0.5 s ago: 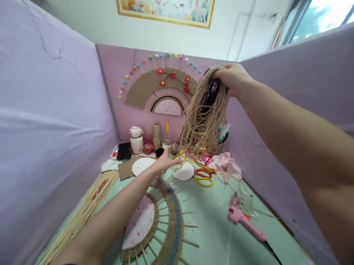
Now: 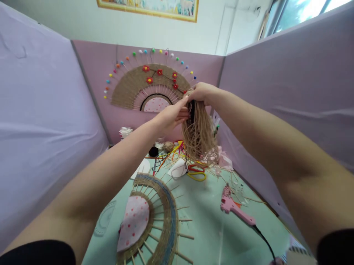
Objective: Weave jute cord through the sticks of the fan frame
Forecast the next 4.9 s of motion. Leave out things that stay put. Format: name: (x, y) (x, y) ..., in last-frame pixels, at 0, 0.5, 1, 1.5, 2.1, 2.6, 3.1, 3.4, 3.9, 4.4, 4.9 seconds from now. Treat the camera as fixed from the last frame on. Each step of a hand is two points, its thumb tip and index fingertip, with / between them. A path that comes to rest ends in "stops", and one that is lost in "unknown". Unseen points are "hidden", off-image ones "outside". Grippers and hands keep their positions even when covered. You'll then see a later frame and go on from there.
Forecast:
tan jute cord bundle: (199, 132) (173, 132) (180, 139) (178, 141) (175, 140) (173, 142) (153, 138) (132, 135) (105, 111) (104, 119) (120, 117)
black and tan cord bundle: (192, 113) (184, 122) (190, 132) (187, 133) (186, 131) (186, 133) (197, 129) (212, 127) (233, 128) (222, 125) (208, 122)
left hand: (186, 97)/(190, 108) (177, 94)/(184, 101) (180, 116)/(187, 115) (179, 124)/(182, 119) (173, 119)/(179, 115) (177, 119)/(178, 118) (151, 111)/(152, 111) (132, 104)/(133, 104) (91, 62)/(89, 62) (103, 75)/(97, 75) (118, 80)/(111, 79)
right hand: (187, 103)/(189, 98) (179, 96)/(183, 91) (185, 112)/(186, 119) (179, 116)/(180, 118) (180, 115)/(177, 116) (181, 119)/(181, 117) (201, 110)/(202, 109) (217, 105)/(219, 105) (237, 102)/(240, 102) (231, 97)/(232, 97) (209, 94)/(210, 95)

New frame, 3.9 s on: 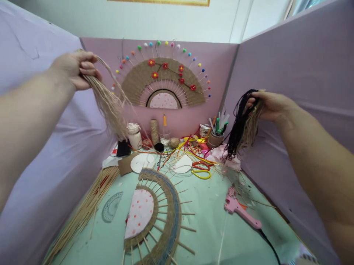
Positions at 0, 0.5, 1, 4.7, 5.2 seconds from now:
tan jute cord bundle: (110, 107) (109, 115) (124, 112) hidden hidden
black and tan cord bundle: (242, 125) (229, 122) (214, 119) hidden hidden
left hand: (94, 57)/(92, 57) (106, 71)/(101, 71) (121, 75)/(114, 74) unknown
right hand: (249, 96)/(252, 96) (241, 91)/(243, 91) (216, 88)/(217, 89) unknown

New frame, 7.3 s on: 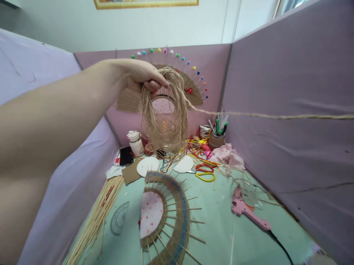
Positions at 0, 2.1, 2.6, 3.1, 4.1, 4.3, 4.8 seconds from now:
woven fan frame with sticks: (163, 213) (163, 213) (163, 213) (163, 213) (163, 213) (163, 213) (168, 222)
tan jute cord bundle: (165, 114) (213, 179) (208, 165) (202, 178) (211, 196) (210, 194) (208, 180)

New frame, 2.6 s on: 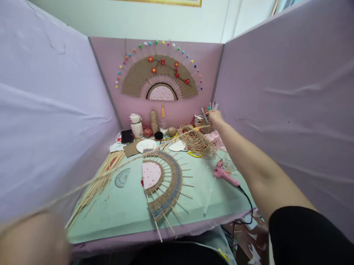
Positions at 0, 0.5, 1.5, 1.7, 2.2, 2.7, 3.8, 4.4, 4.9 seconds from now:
woven fan frame with sticks: (161, 179) (161, 179) (161, 179) (161, 179) (161, 179) (162, 175) (139, 170) (143, 181) (148, 189)
tan jute cord bundle: (197, 141) (191, 143) (195, 146) (194, 147) (195, 145) (195, 145) (195, 145) (193, 145) (197, 141)
right hand: (207, 113)/(203, 114) (190, 144)/(189, 145) (181, 196)/(176, 182) (172, 203)/(170, 201) (177, 190)/(176, 196) (180, 188)/(178, 193) (201, 177)/(198, 176) (197, 161)/(193, 161) (176, 147)/(177, 149)

